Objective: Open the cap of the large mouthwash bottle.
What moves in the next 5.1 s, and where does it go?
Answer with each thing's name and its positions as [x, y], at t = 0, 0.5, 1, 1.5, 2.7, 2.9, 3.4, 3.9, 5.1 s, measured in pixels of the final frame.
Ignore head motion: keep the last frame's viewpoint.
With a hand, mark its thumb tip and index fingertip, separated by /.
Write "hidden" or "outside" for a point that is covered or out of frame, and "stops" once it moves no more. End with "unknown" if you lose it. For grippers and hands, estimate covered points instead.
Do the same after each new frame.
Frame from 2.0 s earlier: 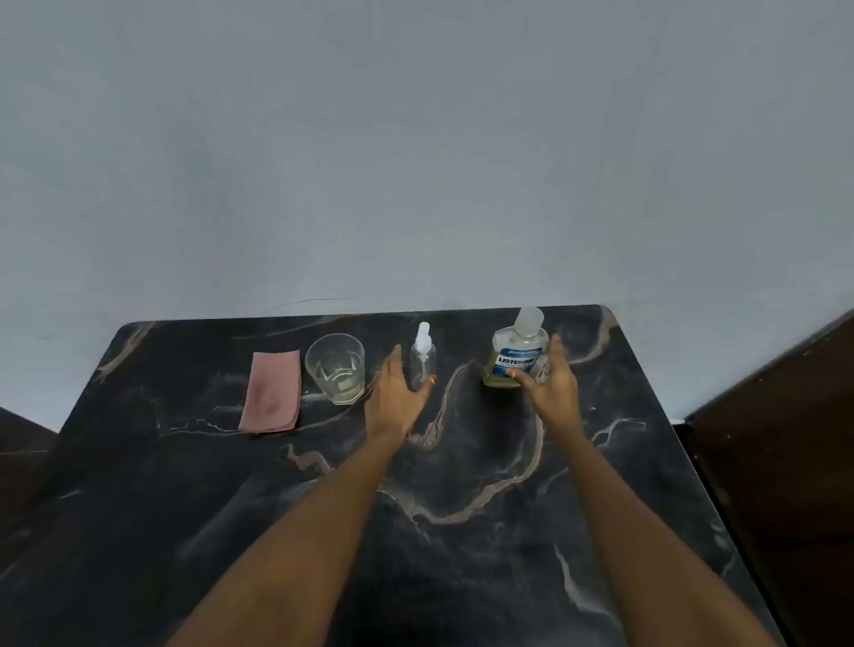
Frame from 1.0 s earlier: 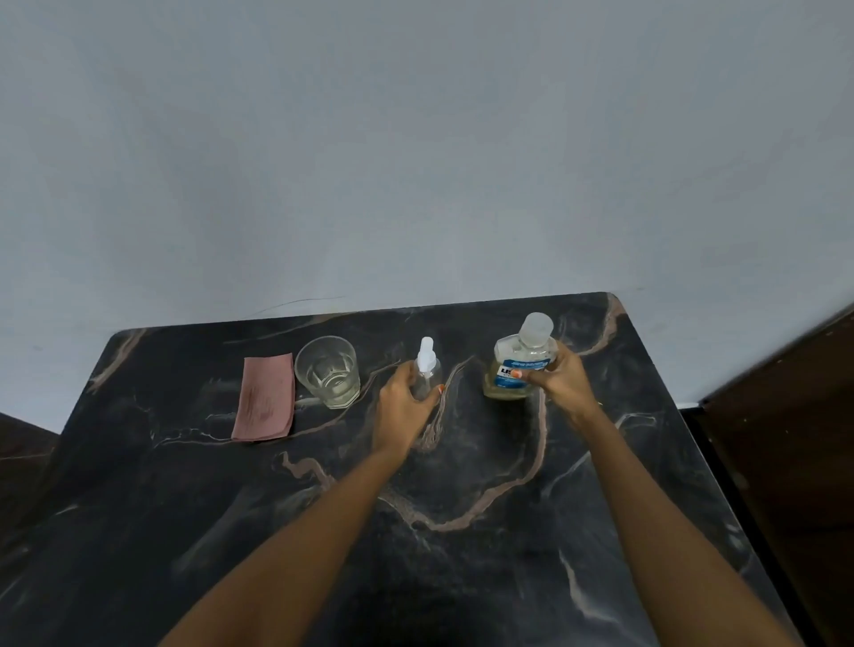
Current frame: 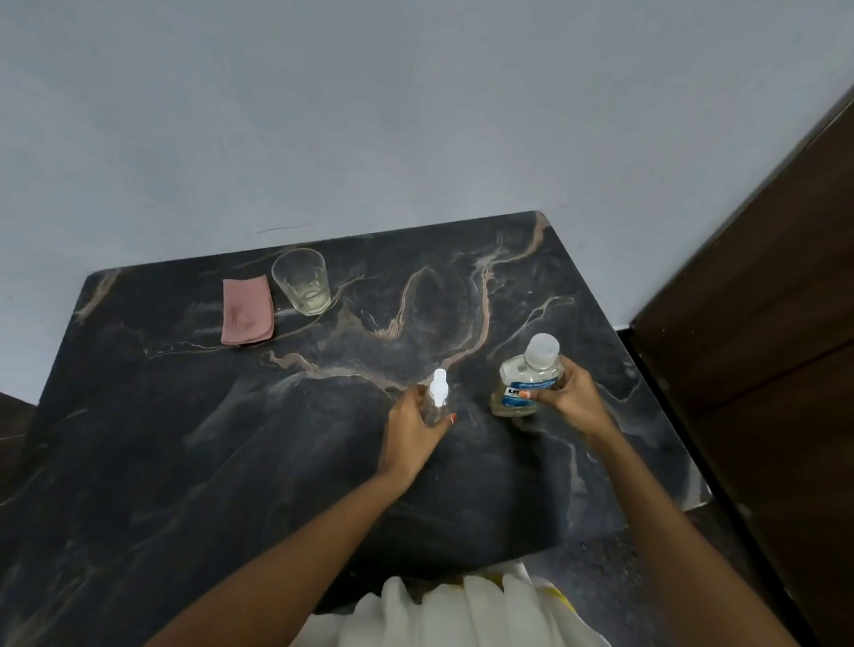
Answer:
large Listerine mouthwash bottle: [526, 386] [532, 408] [532, 408] [534, 410] [535, 408] [534, 409] [534, 412] [536, 409] [540, 408]
translucent mouthwash cap: [542, 351] [550, 377] [550, 379] [554, 380] [554, 384] [557, 377] [554, 378] [559, 379] [598, 442]
small clear spray bottle: [434, 411] [443, 429] [448, 425] hidden [447, 432] stops
white pump nozzle with tube: [439, 388] [449, 408] [449, 406] hidden [449, 406] stops
left hand: [455, 417]/[433, 391] [464, 436]/[443, 412] [471, 432]/[441, 390] [509, 418]/[491, 349] [526, 402]/[529, 379] [527, 400]/[534, 383] [522, 392]/[545, 400] [537, 408]/[530, 380] [529, 412]/[526, 377]
right hand: [521, 397]/[529, 364] [529, 424]/[535, 388] [528, 427]/[539, 379] [558, 366]/[562, 342] [553, 390]/[533, 363] [534, 374]/[546, 349] [533, 382]/[530, 358] [557, 391]/[545, 367] [587, 450]/[599, 422]

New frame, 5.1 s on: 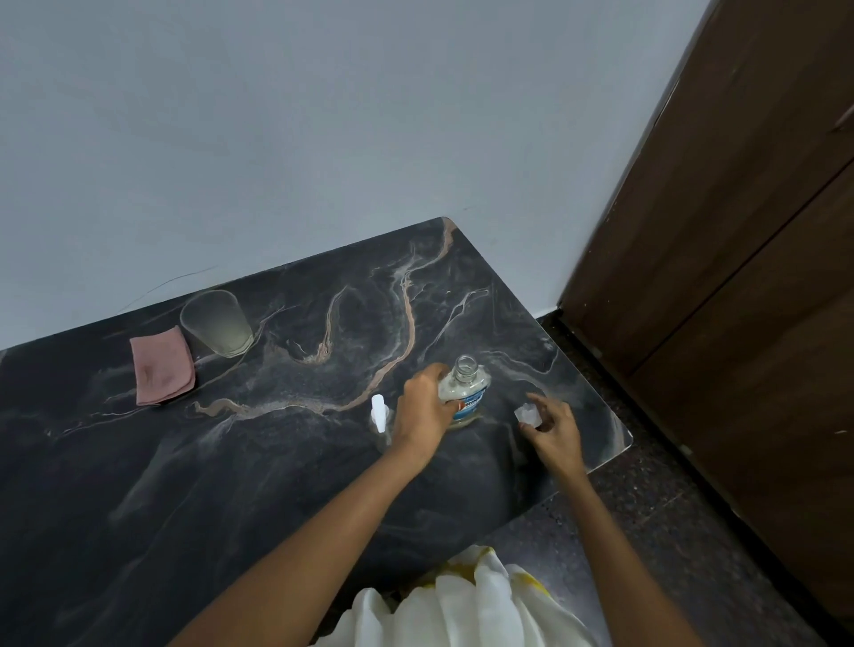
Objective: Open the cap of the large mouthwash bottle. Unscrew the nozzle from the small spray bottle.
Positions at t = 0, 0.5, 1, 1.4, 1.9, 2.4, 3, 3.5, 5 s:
left hand: [455, 401]/[448, 370] [433, 365]/[419, 334] [343, 424]/[356, 390] [379, 441]/[380, 403] [384, 434]/[382, 409] stops
right hand: [520, 426]/[526, 397] [510, 439]/[524, 419] [443, 437]/[449, 423] [375, 431]/[386, 403] [378, 419]/[384, 407] [378, 426]/[377, 409] [371, 426]/[379, 398] [372, 426]/[379, 400] [368, 420]/[381, 400]

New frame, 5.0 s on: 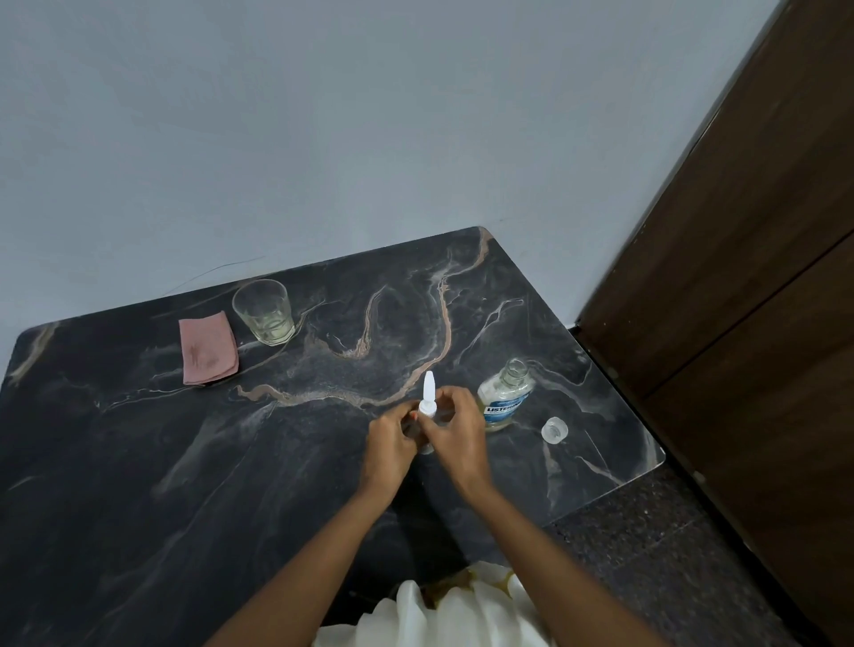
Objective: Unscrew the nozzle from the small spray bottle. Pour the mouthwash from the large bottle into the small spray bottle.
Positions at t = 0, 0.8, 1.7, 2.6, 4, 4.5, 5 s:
large Listerine mouthwash bottle: [504, 396] [504, 396] [504, 396] [504, 396] [500, 398] [505, 347] [502, 318]
small clear spray bottle: [424, 438] [425, 425] [424, 427] [423, 428] [422, 424] [427, 378] [428, 357]
white pump nozzle with tube: [428, 399] [513, 351] [585, 447] [575, 449] stops
left hand: [423, 429]/[426, 405] [440, 434]/[423, 402] [436, 436]/[423, 402] [436, 436]/[421, 402] [436, 435]/[423, 396] [446, 385]/[434, 343] [453, 368]/[432, 312]
right hand: [415, 414]/[429, 396] [502, 357]/[516, 339] [586, 442]/[605, 433] [580, 439]/[602, 434] [492, 422]/[497, 391] [490, 374]/[504, 334] [486, 339]/[497, 303]

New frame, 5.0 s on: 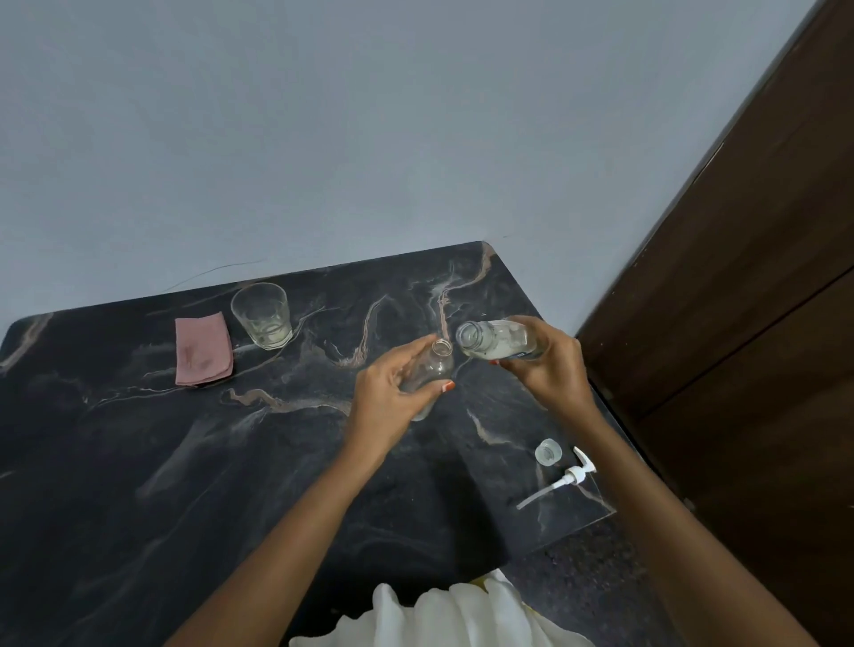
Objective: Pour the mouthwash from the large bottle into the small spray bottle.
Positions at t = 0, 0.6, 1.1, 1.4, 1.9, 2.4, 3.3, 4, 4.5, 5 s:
large Listerine mouthwash bottle: [504, 340] [509, 327] [515, 322] [515, 321] [515, 315] [518, 311] [520, 306] stops
right hand: [486, 358]/[499, 322] [495, 341]/[502, 305] [507, 336]/[509, 299] [508, 334]/[507, 298] [512, 330]/[509, 293] [515, 328]/[513, 290] [517, 321]/[515, 285] stops

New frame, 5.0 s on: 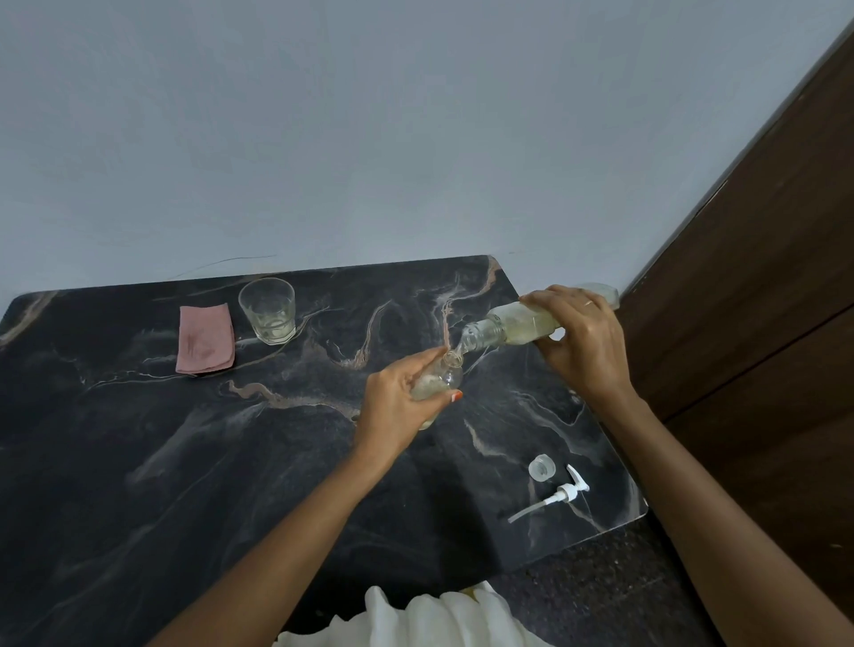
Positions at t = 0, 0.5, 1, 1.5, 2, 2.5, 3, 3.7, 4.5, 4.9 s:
large Listerine mouthwash bottle: [535, 319] [535, 317] [537, 315] [537, 316] [538, 317] [525, 340] [524, 375] [504, 417] stops
small clear spray bottle: [435, 382] [436, 380] [438, 380] [438, 381] [440, 381] [444, 389] [449, 412] [427, 446] stops
left hand: [460, 395]/[443, 345] [460, 393]/[443, 343] [462, 394]/[445, 344] [462, 395]/[445, 346] [465, 396]/[447, 346] [468, 399]/[450, 348] [469, 426]/[459, 381] [442, 462]/[433, 427] stops
right hand: [529, 334]/[529, 297] [529, 334]/[530, 297] [531, 331]/[532, 294] [531, 330]/[532, 293] [532, 332]/[531, 295] [519, 356]/[521, 320] [502, 394]/[522, 356] [498, 443]/[505, 404] [492, 441]/[503, 398] [523, 441]/[537, 406]

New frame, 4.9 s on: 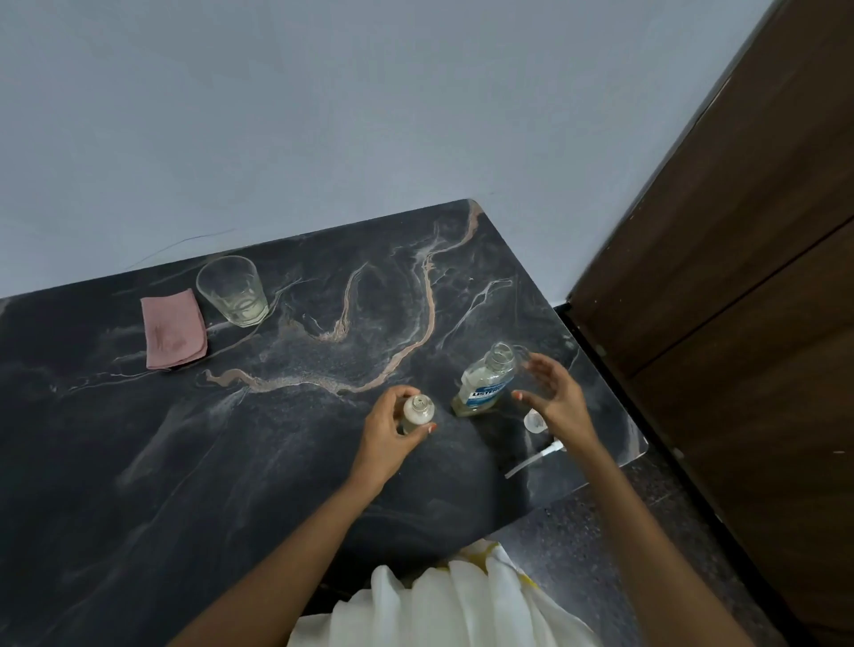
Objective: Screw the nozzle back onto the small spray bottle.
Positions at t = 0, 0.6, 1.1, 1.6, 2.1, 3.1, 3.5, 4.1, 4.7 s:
white pump nozzle with tube: [550, 450] [560, 448] [565, 448] [541, 379] [463, 353] [406, 408] [406, 407] [408, 403] [414, 404]
right hand: [512, 397]/[526, 359] [568, 429]/[563, 450] [562, 431]/[565, 445] [537, 360]/[538, 374] [471, 335]/[484, 333] [417, 410]/[426, 389] [421, 412]/[421, 388] [417, 413]/[415, 392] [412, 412]/[419, 396]

